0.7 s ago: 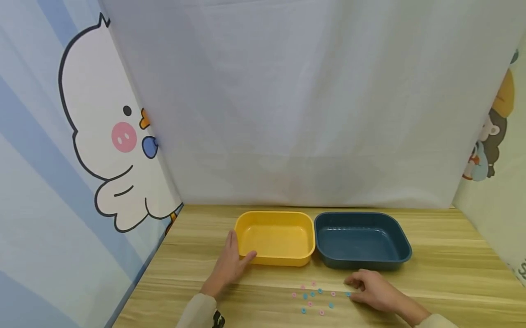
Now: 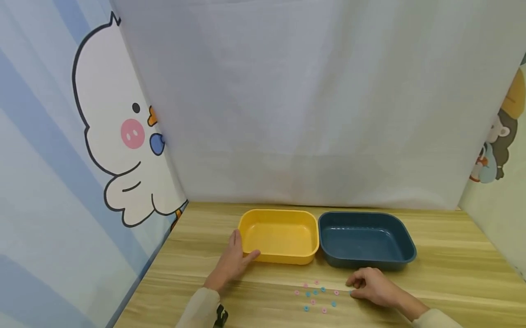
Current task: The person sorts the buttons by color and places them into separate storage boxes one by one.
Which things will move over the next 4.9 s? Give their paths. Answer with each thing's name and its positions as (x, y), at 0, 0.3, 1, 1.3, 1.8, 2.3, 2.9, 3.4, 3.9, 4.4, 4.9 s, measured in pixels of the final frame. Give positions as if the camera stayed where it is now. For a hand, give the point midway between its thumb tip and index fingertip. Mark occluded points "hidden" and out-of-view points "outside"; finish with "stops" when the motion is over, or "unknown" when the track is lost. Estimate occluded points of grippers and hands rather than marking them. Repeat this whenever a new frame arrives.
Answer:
small blue button: (351, 293) (350, 292) (351, 292) (351, 291) (348, 284) (337, 270) (327, 250) (316, 239) (313, 233) (309, 226) (306, 224)
right hand: (339, 282) (339, 284) (342, 285) (344, 284) (340, 276) (329, 263) (319, 246) (309, 233) (306, 229) (302, 222) (300, 221)

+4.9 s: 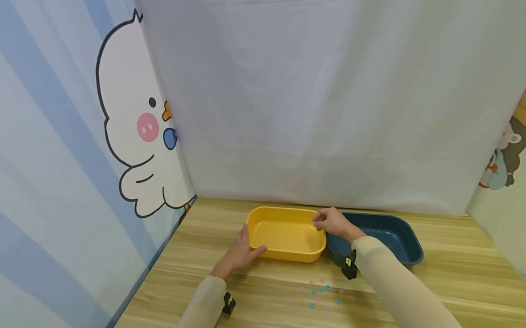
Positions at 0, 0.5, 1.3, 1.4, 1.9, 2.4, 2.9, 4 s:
right hand: (308, 220) (308, 218) (309, 221) (311, 223) (322, 241) (330, 267) (333, 283) (330, 295)

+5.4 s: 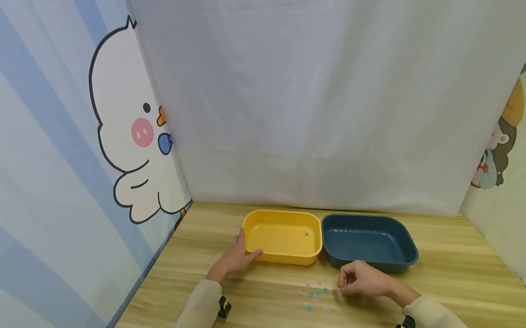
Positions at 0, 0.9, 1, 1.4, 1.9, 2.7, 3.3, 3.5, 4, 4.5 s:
small blue button: (339, 291) (324, 259) (324, 255) (319, 245) (313, 239) (311, 232) (310, 230) (310, 229) (311, 240) (311, 240)
right hand: (333, 283) (317, 254) (316, 251) (313, 242) (307, 235) (306, 228) (304, 225) (304, 225) (304, 223) (308, 228)

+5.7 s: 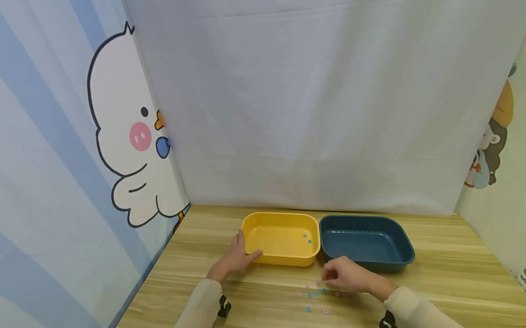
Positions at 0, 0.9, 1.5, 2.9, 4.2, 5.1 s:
small blue button: (325, 291) (325, 291) (324, 291) (320, 280) (317, 247) (310, 238)
right hand: (318, 276) (315, 282) (316, 283) (314, 273) (311, 243) (304, 234)

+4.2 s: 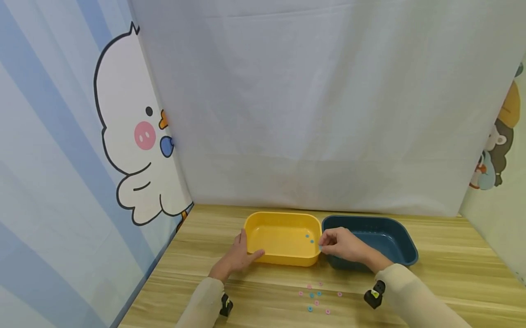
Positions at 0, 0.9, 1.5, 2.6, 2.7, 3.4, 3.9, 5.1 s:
small blue button: (319, 247) (312, 238) (310, 236) (307, 232) (307, 232) (305, 246) stops
right hand: (313, 243) (306, 234) (304, 232) (301, 227) (301, 227) (305, 228) (311, 242) (312, 283)

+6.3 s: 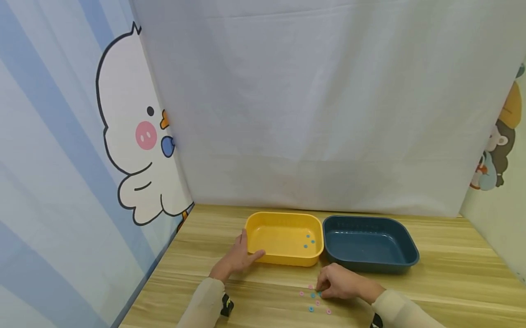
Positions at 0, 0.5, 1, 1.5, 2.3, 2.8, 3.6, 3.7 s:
small blue button: (320, 293) (319, 294) (321, 290) (321, 281) (313, 257) (308, 241) stops
right hand: (312, 286) (314, 286) (317, 282) (314, 275) (307, 253) (303, 237) stops

